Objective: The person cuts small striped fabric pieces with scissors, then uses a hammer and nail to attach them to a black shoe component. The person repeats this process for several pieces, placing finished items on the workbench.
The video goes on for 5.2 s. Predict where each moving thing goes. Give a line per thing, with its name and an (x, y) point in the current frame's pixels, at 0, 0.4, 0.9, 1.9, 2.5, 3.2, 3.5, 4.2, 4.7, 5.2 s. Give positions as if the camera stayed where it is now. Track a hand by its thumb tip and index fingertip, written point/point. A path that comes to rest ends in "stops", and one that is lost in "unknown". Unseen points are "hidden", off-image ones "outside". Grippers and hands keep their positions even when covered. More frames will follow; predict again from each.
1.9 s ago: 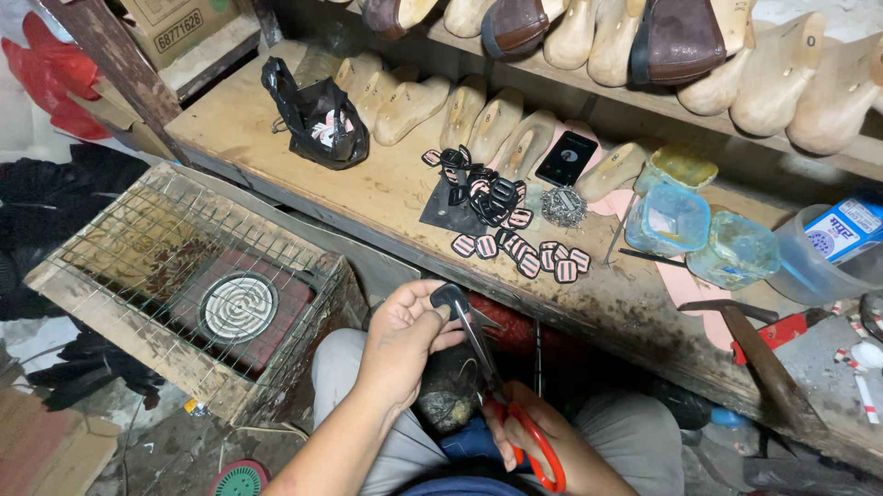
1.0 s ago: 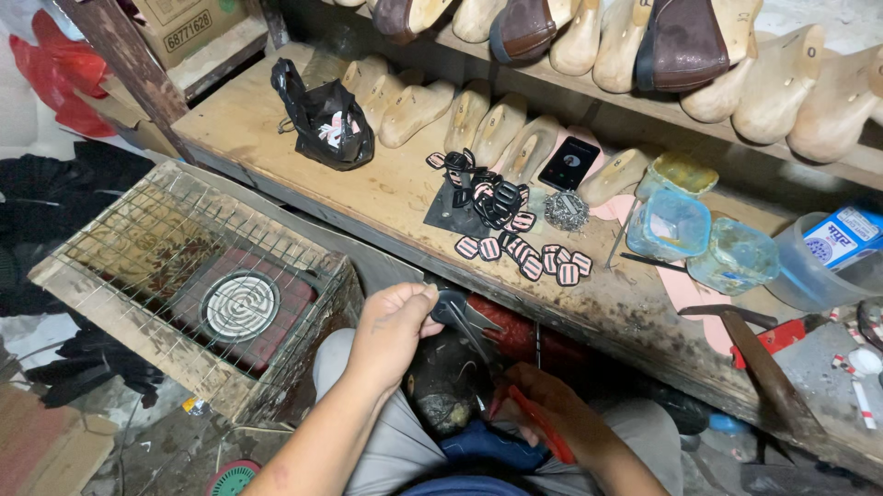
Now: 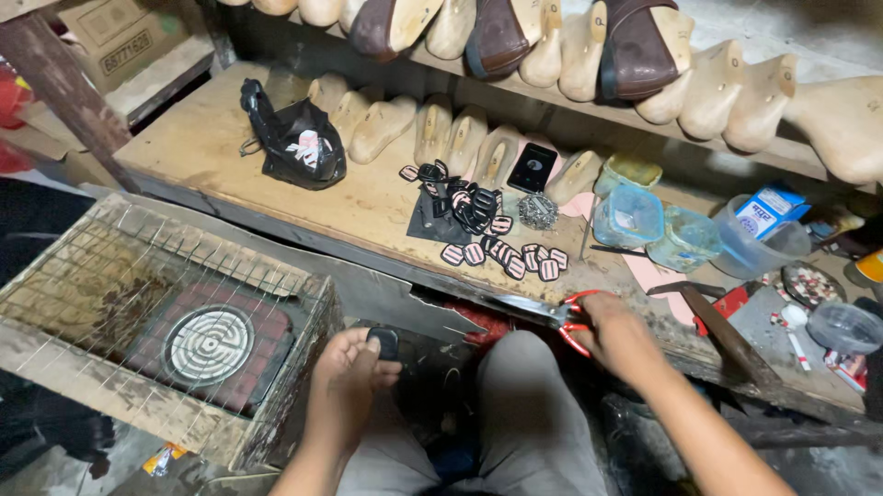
red-handled scissors: (563, 316) (574, 296) stops
black buckle with pink striped face: (382, 343) (379, 356) (418, 340) (429, 343) (430, 334) (424, 336) (430, 346) (439, 343) (438, 344) (443, 352)
left hand: (373, 343)/(381, 336) (378, 365)/(373, 340) (420, 350)/(418, 329) (432, 360)/(430, 327) (420, 335)/(427, 339) (425, 349)/(421, 318) (433, 358)/(430, 332) (426, 350)/(432, 332) (433, 362)/(432, 327) (449, 365)/(438, 336)
right hand: (572, 333)/(582, 310) (602, 305)/(587, 282) (436, 340)/(424, 320) (447, 357)/(438, 348) (435, 347)/(429, 344) (441, 350)/(435, 334) (445, 361)/(431, 345) (461, 350)/(449, 339) (462, 356)/(455, 346) (460, 357)/(462, 345)

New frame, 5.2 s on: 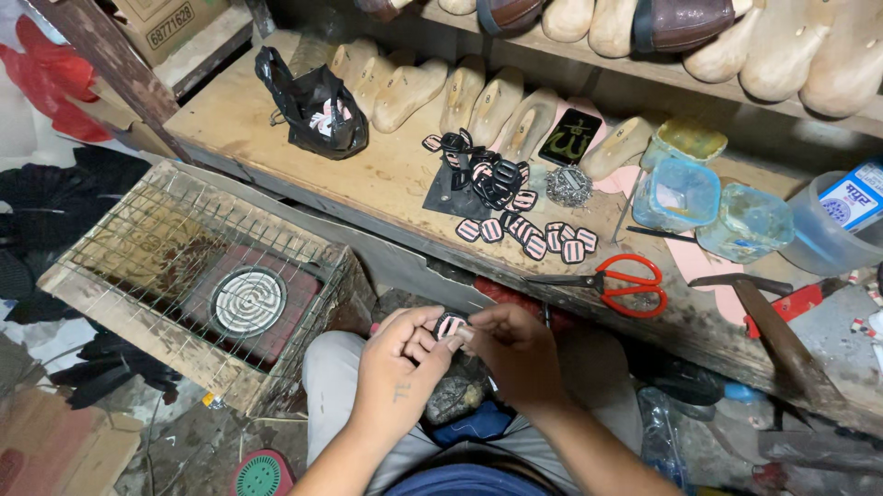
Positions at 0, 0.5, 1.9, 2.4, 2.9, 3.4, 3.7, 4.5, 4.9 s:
wooden-handled hammer: (778, 335) (778, 335) (771, 330) (529, 292) (464, 235) (544, 267) (581, 329) (541, 275) (541, 275)
black buckle with pink striped face: (451, 329) (455, 333) (446, 261) (433, 238) (436, 239) (471, 261) (490, 274) (497, 267) (501, 267)
left hand: (453, 344)/(445, 314) (438, 330)/(449, 322) (441, 264)/(439, 252) (430, 232)/(424, 230) (432, 233)/(425, 236) (462, 261)/(459, 252) (483, 275)/(479, 267) (493, 263)/(485, 262) (501, 279)/(497, 265)
right hand: (471, 335)/(475, 323) (472, 339)/(475, 328) (765, 355)/(792, 329) (534, 322)/(541, 285) (470, 267)/(456, 225) (541, 300)/(554, 258) (570, 362)/(584, 317) (535, 312)/(539, 273) (534, 313)/(544, 274)

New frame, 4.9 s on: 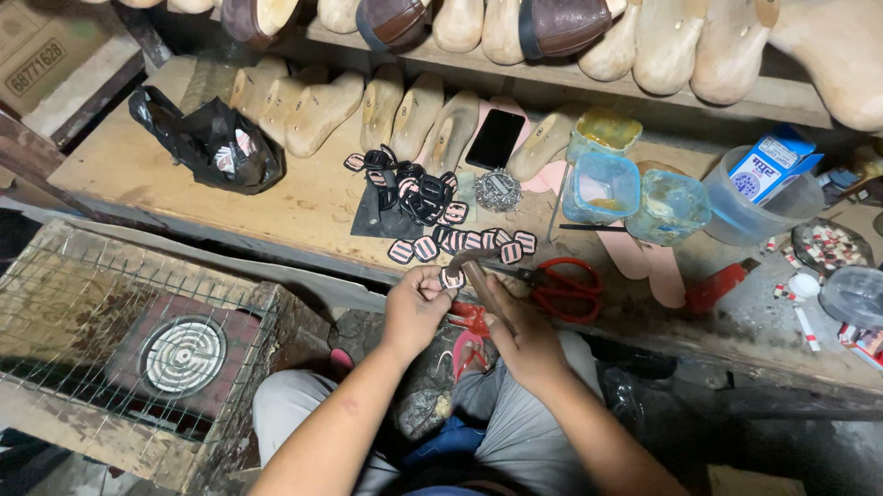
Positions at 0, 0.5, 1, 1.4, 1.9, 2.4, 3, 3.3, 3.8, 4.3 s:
wooden-handled hammer: (484, 287) (481, 292) (506, 285) (516, 338) (500, 366) (498, 368) (487, 387) (505, 370) (524, 291) (492, 278)
black buckle with pink striped face: (451, 277) (451, 276) (448, 270) (467, 330) (427, 313) (434, 314) (452, 329) (436, 317) (466, 279) (467, 286)
left hand: (452, 290)/(447, 275) (450, 288)/(445, 266) (442, 277)/(440, 266) (467, 340)/(468, 348) (422, 313)/(430, 301) (431, 321)/(436, 305) (427, 335)/(448, 321) (426, 314)/(435, 299) (455, 297)/(461, 289) (452, 308)/(461, 294)
right hand: (488, 321)/(492, 280) (488, 321)/(490, 280) (512, 320)/(522, 283) (485, 322)/(483, 319) (472, 365)/(480, 355) (467, 368)/(472, 356) (466, 372)/(469, 365) (476, 369)/(489, 357) (519, 307)/(528, 272) (492, 295)/(483, 272)

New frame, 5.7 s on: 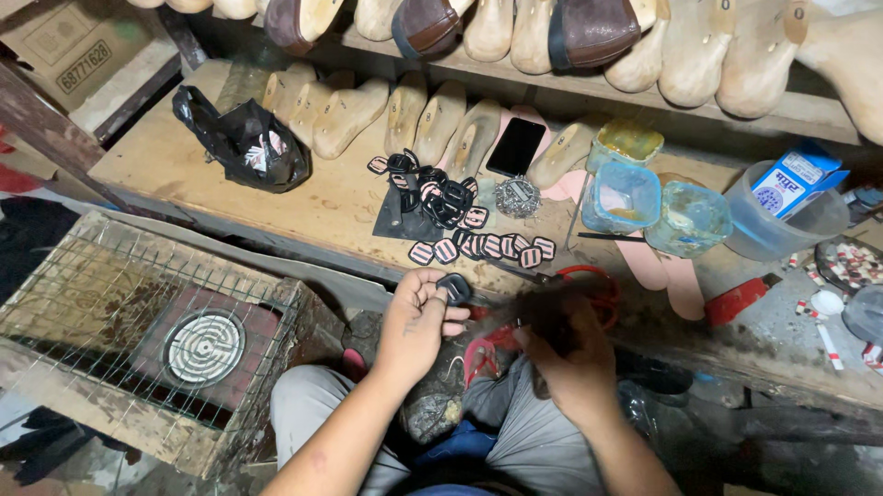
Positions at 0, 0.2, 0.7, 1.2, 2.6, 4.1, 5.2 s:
wooden-handled hammer: (549, 324) (540, 346) (512, 362) (539, 359) (506, 411) (513, 420) (502, 429)
black buckle with pink striped face: (454, 289) (451, 304) (457, 327) (466, 326) (453, 410) (454, 390) (445, 386)
left hand: (442, 293)/(445, 279) (446, 312)/(449, 285) (445, 333)/(466, 316) (459, 341)/(465, 320) (449, 416)/(450, 396) (439, 425)/(443, 395) (435, 405)/(440, 384)
right hand: (531, 335)/(540, 316) (511, 350)/(513, 334) (494, 368)/(485, 349) (509, 340)/(502, 325) (475, 407)/(470, 388) (486, 418)/(486, 424) (468, 421)/(471, 414)

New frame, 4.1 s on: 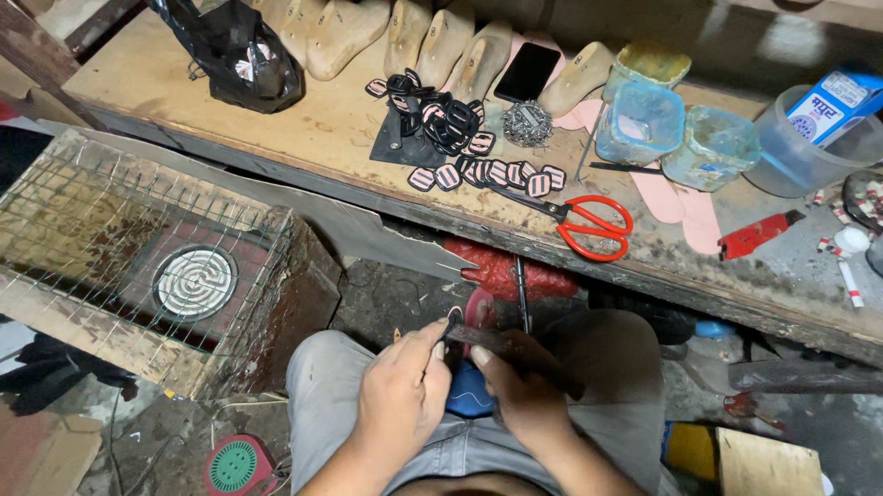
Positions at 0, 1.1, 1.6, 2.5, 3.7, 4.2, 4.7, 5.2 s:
wooden-handled hammer: (512, 357) (501, 365) (497, 360) (516, 339) (538, 233) (542, 225) (517, 214) (522, 200)
black buckle with pink striped face: (453, 320) (443, 320) (456, 330) (447, 328) (481, 220) stops
left hand: (435, 354)/(441, 324) (432, 339)/(437, 319) (440, 359)/(453, 332) (439, 343)/(433, 314) (475, 222)/(467, 214) (480, 221)/(467, 213) stops
right hand: (484, 355)/(484, 362) (466, 356)/(469, 351) (484, 329)/(482, 316) (469, 338)/(474, 327) (527, 246)/(533, 221) (529, 231)/(538, 201) (519, 230)/(512, 208) (513, 225)/(513, 205)

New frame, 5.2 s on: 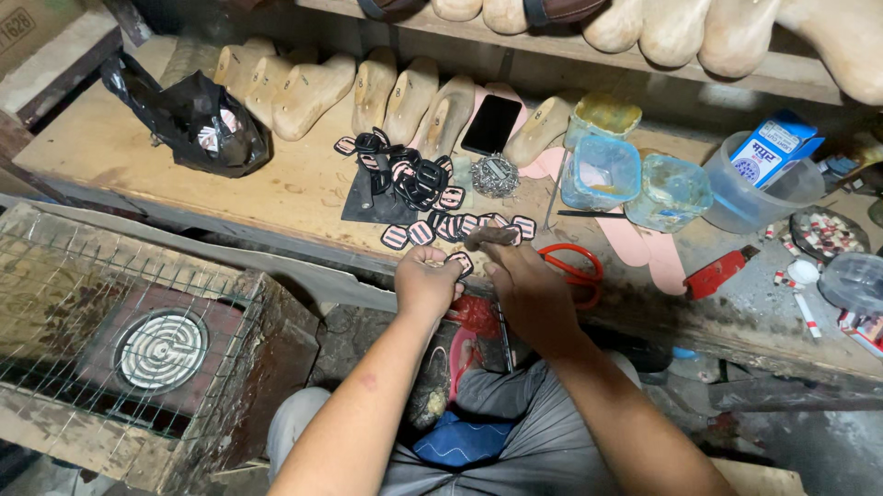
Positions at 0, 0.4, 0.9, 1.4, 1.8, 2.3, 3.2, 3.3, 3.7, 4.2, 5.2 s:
wooden-handled hammer: (497, 248) (495, 253) (479, 248) (485, 247) (487, 252) (530, 316) (513, 345) (513, 346) (515, 354) (554, 312) (574, 267)
black buckle with pink striped face: (459, 263) (458, 264) (457, 259) (459, 257) (459, 257) (467, 307) (468, 337) (468, 340) (458, 338) (447, 332) hidden
left hand: (459, 261)/(446, 257) (450, 271)/(436, 263) (443, 270)/(440, 269) (453, 279)/(452, 270) (458, 279)/(452, 268) (452, 312)/(455, 298) (451, 337)/(460, 335) (451, 341)/(461, 343) (446, 343)/(453, 328) (436, 340)/(438, 331) (327, 165)/(322, 168)
right hand: (490, 273)/(488, 252) (491, 271)/(493, 246) (476, 268)/(476, 242) (481, 267)/(477, 243) (486, 271)/(486, 248) (500, 315)/(502, 306) (485, 331)/(496, 312) (484, 333)/(495, 314) (497, 332)/(497, 317) (523, 309)/(523, 296) (561, 274)/(584, 271)

